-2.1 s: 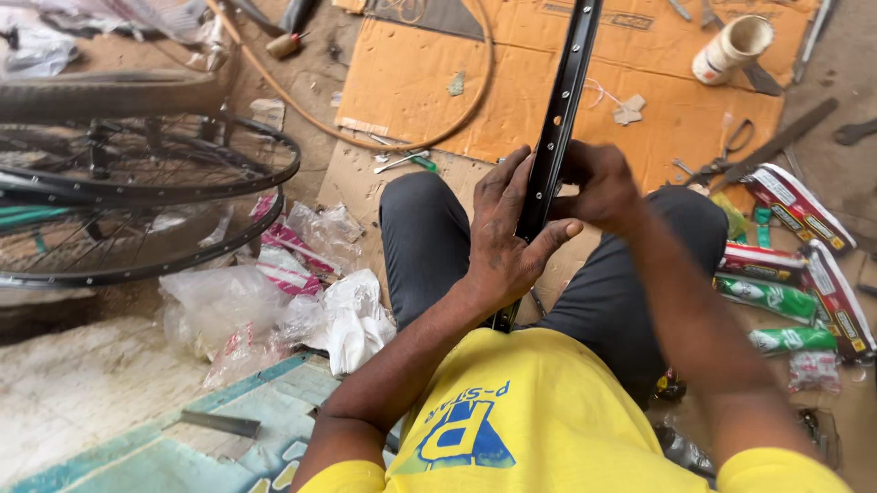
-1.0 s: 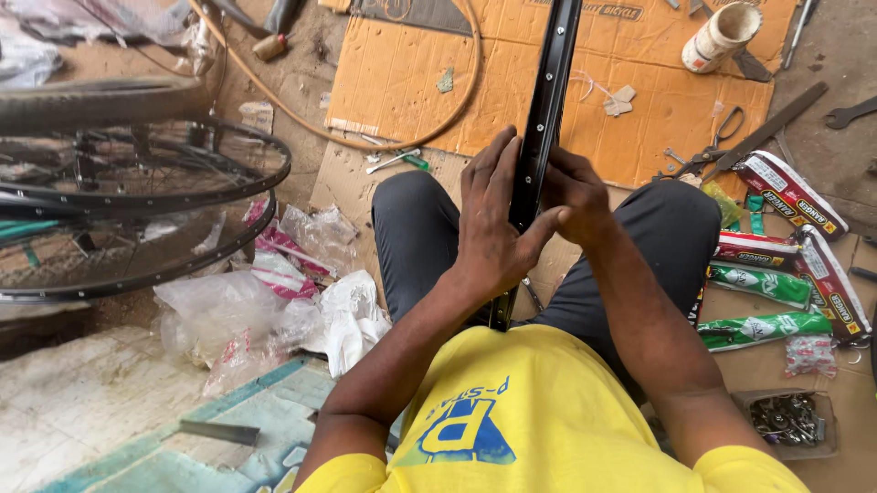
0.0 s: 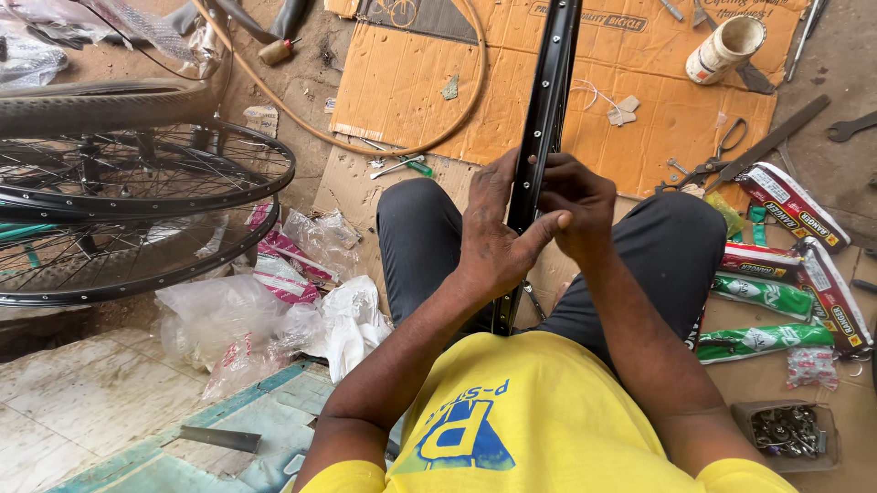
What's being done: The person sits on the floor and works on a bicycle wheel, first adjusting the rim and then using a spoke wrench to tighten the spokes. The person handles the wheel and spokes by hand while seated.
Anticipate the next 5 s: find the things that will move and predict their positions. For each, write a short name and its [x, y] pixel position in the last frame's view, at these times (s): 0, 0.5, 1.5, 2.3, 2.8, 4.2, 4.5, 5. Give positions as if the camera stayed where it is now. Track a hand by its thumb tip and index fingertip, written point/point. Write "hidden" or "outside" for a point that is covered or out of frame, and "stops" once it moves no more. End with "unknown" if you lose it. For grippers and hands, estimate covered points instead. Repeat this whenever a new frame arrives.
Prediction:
black spoked bicycle wheel with slim hub: [536, 140] [565, 170] [565, 157] [573, 155] [560, 154] outside outside outside
left hand: [568, 217]/[522, 144] [520, 183]/[524, 135] [531, 133]/[520, 151] [521, 133]/[518, 129] [572, 199]/[568, 152] [683, 135]/[663, 67] [650, 166]/[645, 139] [485, 142]/[480, 129]
right hand: [538, 191]/[541, 175] [579, 191]/[592, 154] [597, 132]/[598, 159] [591, 133]/[591, 163] [610, 124]/[614, 139] outside outside outside

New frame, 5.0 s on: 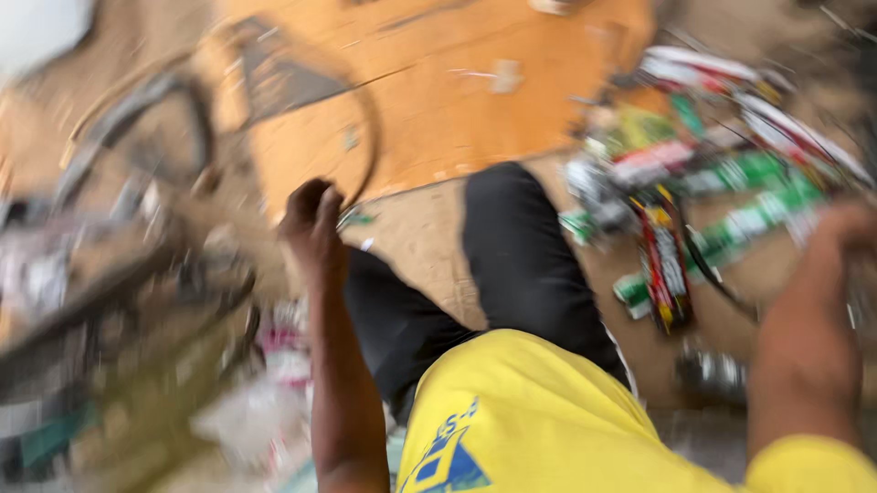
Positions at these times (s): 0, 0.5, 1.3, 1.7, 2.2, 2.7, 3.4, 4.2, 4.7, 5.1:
black spoked bicycle wheel with slim hub: [822, 171] [822, 198] stops
black spoked bicycle wheel with thick hub: [137, 342] [137, 342] outside outside [6, 430] outside [15, 405] [19, 425] outside [17, 375]
ring-shaped metal spoke wrench: hidden hidden [426, 186] [396, 194] [154, 326] [169, 345] [193, 350] [193, 367] [196, 287] [199, 224]
bicycle wheel with dusty treaded tyre: [82, 315] [82, 315] [82, 315] [82, 315] [82, 315] [82, 315] [141, 254] hidden hidden hidden
left hand: [332, 190]/[325, 181] [125, 242]/[122, 246] [55, 314]/[37, 358] [164, 296]/[127, 350] [259, 293]/[255, 303] [77, 424]/[79, 430] [9, 413]/outside outside [91, 450]/[69, 466] [121, 394]/[95, 410]

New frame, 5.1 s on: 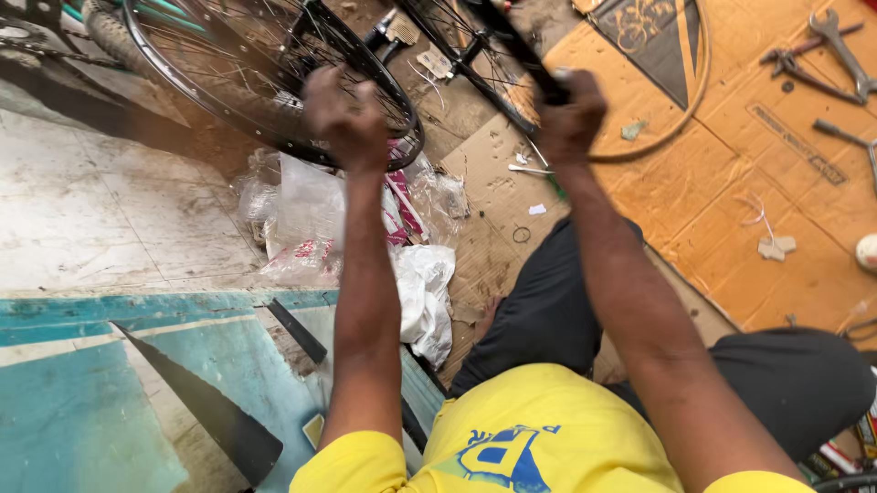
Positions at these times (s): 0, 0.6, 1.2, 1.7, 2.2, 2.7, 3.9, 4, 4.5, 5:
black spoked bicycle wheel with thick hub: [473, 48] [759, 125] outside outside outside outside outside outside outside [816, 492]
ring-shaped metal spoke wrench: [560, 77] hidden hidden hidden outside outside [716, 427] [715, 426] [699, 406] [670, 419]
left hand: [357, 84]/[336, 69] [465, 86]/[508, 66] [686, 291]/[686, 250] [669, 341]/[669, 315] [739, 318]/[725, 317] [741, 314]/[724, 309] [745, 303]/[741, 316] [747, 304]/[738, 319] [740, 292]/[721, 313] [731, 287]/[708, 302]
right hand: [538, 83]/[559, 89] outside outside outside outside outside [734, 448]/[725, 435] [730, 445]/[724, 431] [699, 419]/[705, 417] [685, 429]/[668, 415]

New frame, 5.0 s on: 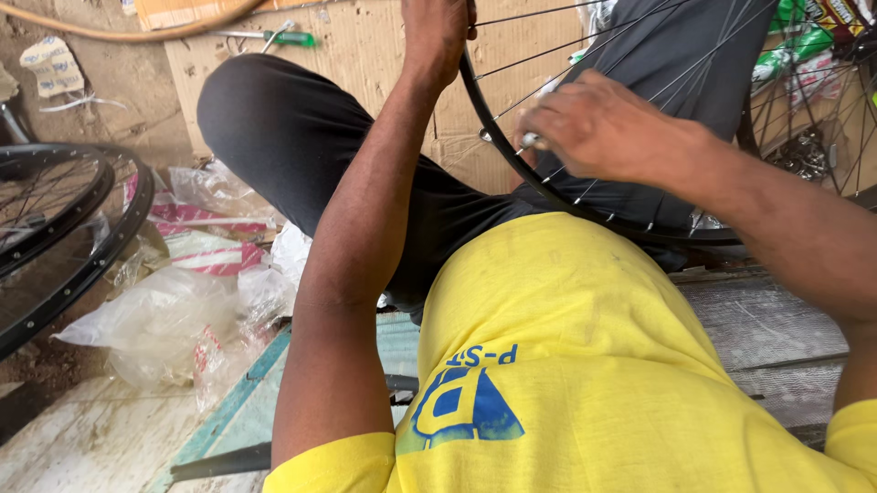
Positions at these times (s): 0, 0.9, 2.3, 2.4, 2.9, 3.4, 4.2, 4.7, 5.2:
black spoked bicycle wheel with thick hub: [699, 34] outside outside outside outside outside outside [710, 3] [714, 5]
ring-shaped metal spoke wrench: [532, 140] [521, 145] [538, 109] [547, 82] [522, 134] [516, 143] [514, 141] [533, 133] [525, 138]
left hand: outside/[467, 3] outside outside outside outside outside outside outside outside
right hand: [547, 132]/[528, 138] [537, 146]/[537, 131] [538, 115]/[536, 114] [556, 96]/[557, 91] [521, 148]/[519, 142] [530, 167]/[526, 144] [522, 164]/[501, 125] [539, 169]/[514, 110] [530, 148]/[513, 119]

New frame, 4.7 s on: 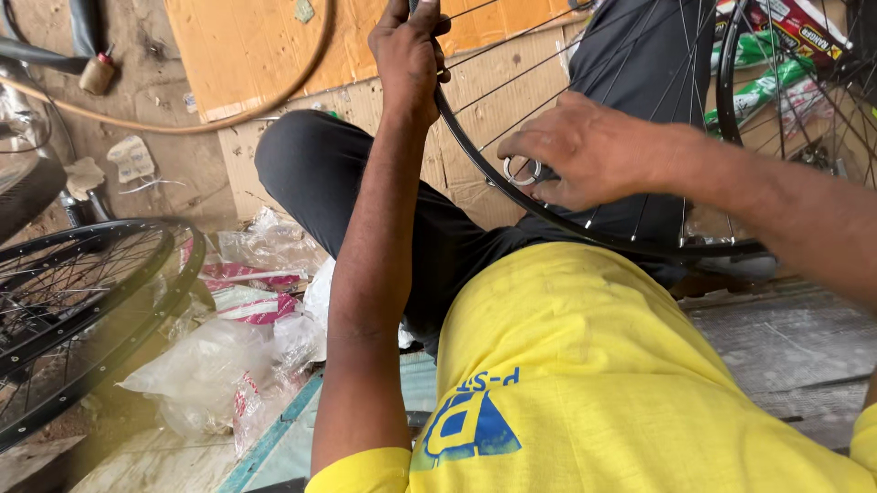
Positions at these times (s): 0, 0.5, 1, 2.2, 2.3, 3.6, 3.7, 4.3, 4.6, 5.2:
black spoked bicycle wheel with thick hub: [671, 34] [676, 35] [695, 18] [697, 12] [698, 13] [684, 31] [676, 38] [676, 45] [678, 38] [692, 28]
ring-shaped metal spoke wrench: [522, 167] [516, 172] [506, 174] [509, 168] [508, 170] [517, 175] stops
left hand: outside [433, 5]/[441, 15] [434, 21]/[439, 46] [438, 10]/[447, 41] [438, 11]/[447, 50] [443, 12]/[447, 21] [439, 13]/[442, 18] [438, 19]/outside [437, 11]/[445, 14] [444, 10]/outside
right hand: [532, 199]/[502, 148] [522, 181]/[503, 156] [508, 179]/[500, 159] [517, 167]/[504, 157] [508, 174]/[503, 157] [531, 174]/[524, 156] [530, 193]/[503, 154] [532, 179]/[526, 155] [527, 197]/[509, 158] [538, 170]/[519, 158]

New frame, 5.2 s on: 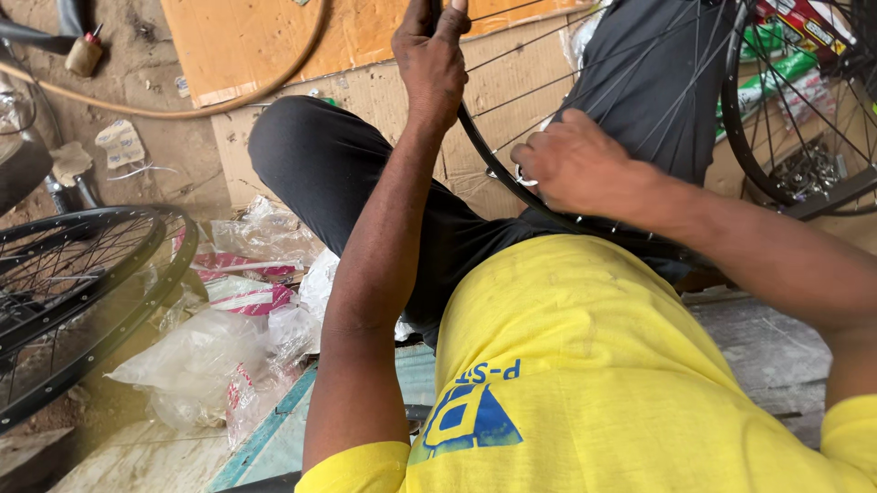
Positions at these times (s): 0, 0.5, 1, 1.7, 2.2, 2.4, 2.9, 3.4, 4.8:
black spoked bicycle wheel with thick hub: [706, 27] [700, 22] [705, 18] outside outside outside outside outside [702, 15]
ring-shaped metal spoke wrench: [526, 174] [531, 151] [527, 157] [517, 161] [517, 167] [524, 167] [516, 171] [521, 170] [513, 160]
left hand: [455, 4]/outside [450, 2]/[457, 5] [452, 3]/[459, 10] outside outside outside outside outside outside/[450, 25]
right hand: [546, 168]/[526, 155] [534, 166]/[558, 149] [523, 164]/[550, 160] [526, 171]/[517, 154] [534, 179]/[518, 154] [530, 173]/[516, 148] [534, 164]/[523, 148] [529, 192]/[511, 161] [518, 167]/[512, 151]

